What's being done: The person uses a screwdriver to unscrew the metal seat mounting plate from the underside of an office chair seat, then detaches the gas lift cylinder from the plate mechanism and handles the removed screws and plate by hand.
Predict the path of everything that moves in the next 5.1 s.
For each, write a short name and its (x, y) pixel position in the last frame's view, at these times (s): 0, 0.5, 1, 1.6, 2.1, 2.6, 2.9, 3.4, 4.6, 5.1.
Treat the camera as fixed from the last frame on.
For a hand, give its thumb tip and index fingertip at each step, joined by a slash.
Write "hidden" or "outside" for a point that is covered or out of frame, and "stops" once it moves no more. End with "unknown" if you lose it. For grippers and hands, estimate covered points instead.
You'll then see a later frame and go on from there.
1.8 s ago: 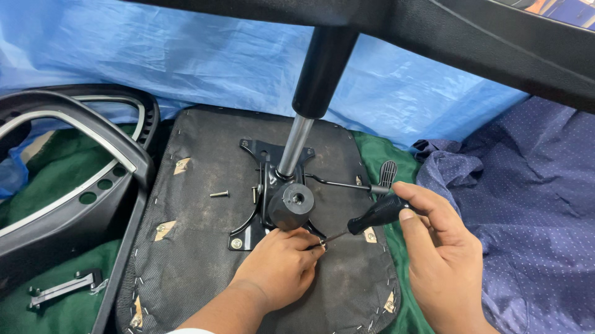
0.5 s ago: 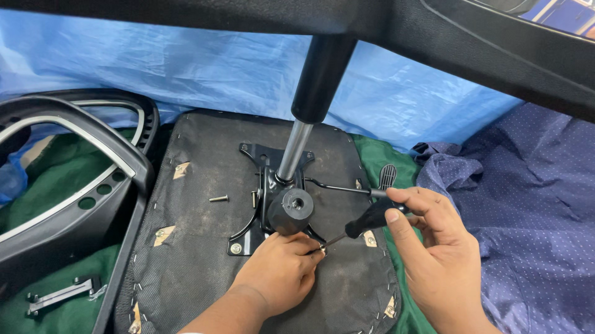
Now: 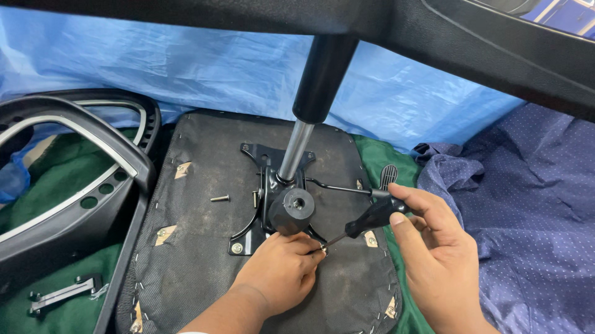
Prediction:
left hand: (313, 268)/(321, 256) (312, 269)/(321, 257) (312, 268)/(322, 256) (312, 268)/(321, 256) (312, 269)/(321, 255) (311, 267)/(320, 256) (305, 261)/(319, 250) (354, 254)/(350, 244) (334, 229)/(320, 212) (323, 218)/(325, 209)
right hand: (395, 221)/(394, 191) (398, 219)/(398, 195) (388, 218)/(393, 194) (396, 224)/(398, 196) (398, 221)/(410, 188) (385, 224)/(395, 198) (391, 223)/(398, 190) (394, 217)/(404, 191) (388, 212)/(394, 189) (389, 218)/(397, 196)

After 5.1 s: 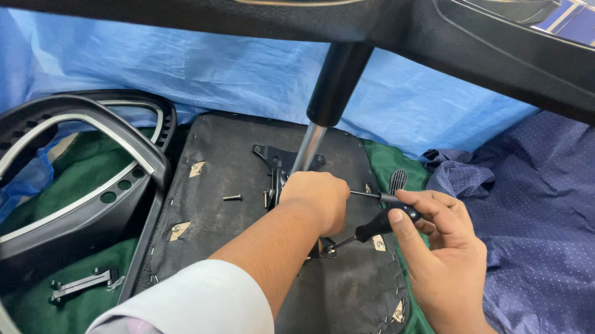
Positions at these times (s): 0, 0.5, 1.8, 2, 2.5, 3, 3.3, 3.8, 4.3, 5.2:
left hand: (329, 218)/(331, 210) (336, 213)/(332, 207) (342, 210)/(336, 206) (341, 211)/(335, 206) (335, 215)/(333, 208) stops
right hand: (395, 219)/(402, 198) (405, 217)/(417, 184) (391, 220)/(401, 199) (394, 220)/(400, 200) (390, 222)/(402, 199) (406, 222)/(402, 193) (392, 222)/(401, 200) (401, 221)/(400, 194) stops

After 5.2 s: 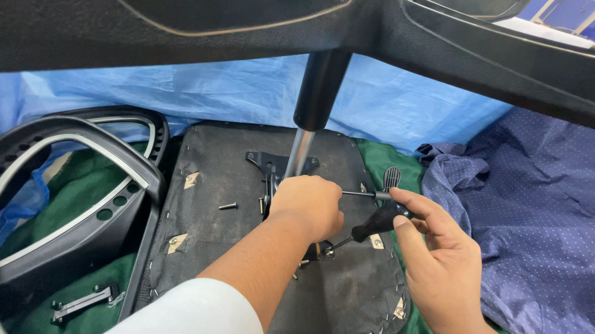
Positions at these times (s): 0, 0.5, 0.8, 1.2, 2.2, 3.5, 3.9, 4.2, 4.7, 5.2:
right hand: (397, 223)/(396, 193) (385, 221)/(391, 201) (393, 221)/(396, 192) (384, 222)/(395, 200) (398, 219)/(401, 190) (388, 224)/(395, 202) (400, 224)/(400, 192) (389, 222)/(396, 198) (403, 223)/(399, 195) (391, 224)/(394, 204)

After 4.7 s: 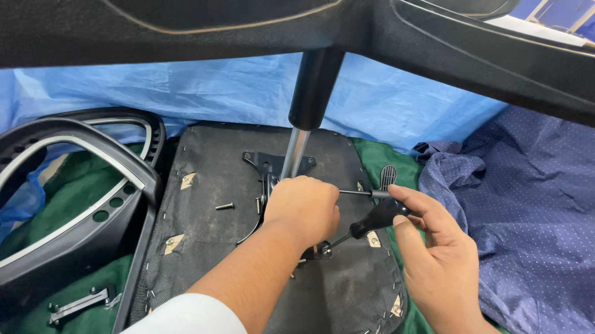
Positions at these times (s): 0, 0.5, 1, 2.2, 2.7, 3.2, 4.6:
left hand: (332, 208)/(325, 212) (327, 222)/(321, 213) (325, 272)/(321, 252) (331, 262)/(329, 251) (332, 253)/(329, 244) (330, 257)/(325, 248) (331, 305)/(329, 259)
right hand: (399, 222)/(395, 194) (388, 223)/(390, 204) (398, 235)/(388, 205) (397, 236)/(396, 203) (393, 230)/(396, 200) (387, 229)/(397, 203) (390, 229)/(395, 193)

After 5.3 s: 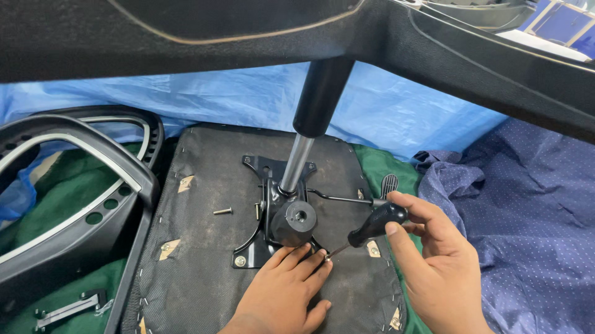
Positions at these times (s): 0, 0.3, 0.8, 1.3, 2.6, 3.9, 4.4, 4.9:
right hand: (389, 231)/(393, 198) (388, 237)/(392, 209) (393, 229)/(390, 199) (388, 229)/(392, 204) (387, 228)/(400, 203) (382, 232)/(393, 208) (390, 233)/(398, 210) (403, 229)/(399, 199)

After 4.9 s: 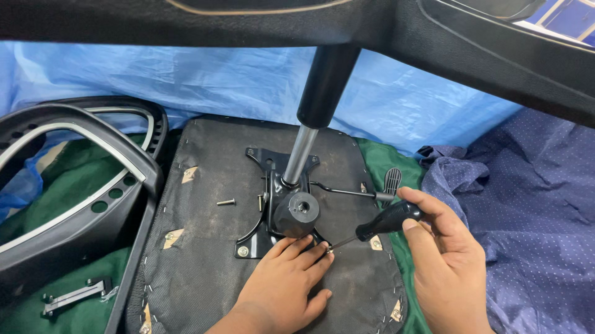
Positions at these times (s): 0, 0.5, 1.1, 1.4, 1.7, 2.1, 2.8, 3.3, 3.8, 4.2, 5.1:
left hand: (327, 293)/(328, 255) (326, 293)/(329, 255) (326, 292)/(328, 253) (325, 291)/(328, 251) (326, 291)/(328, 251) (326, 291)/(328, 252) (325, 290)/(328, 250) (326, 290)/(330, 250) (324, 289)/(328, 251) (322, 283)/(327, 255) (318, 291)/(328, 259)
right hand: (407, 225)/(403, 194) (402, 222)/(411, 189) (401, 224)/(409, 196) (407, 227)/(410, 194) (397, 226)/(409, 199) (407, 230)/(409, 196) (412, 227)/(408, 197) (391, 234)/(403, 204) (396, 226)/(396, 201) (386, 221)/(392, 193) (389, 217)/(395, 193)

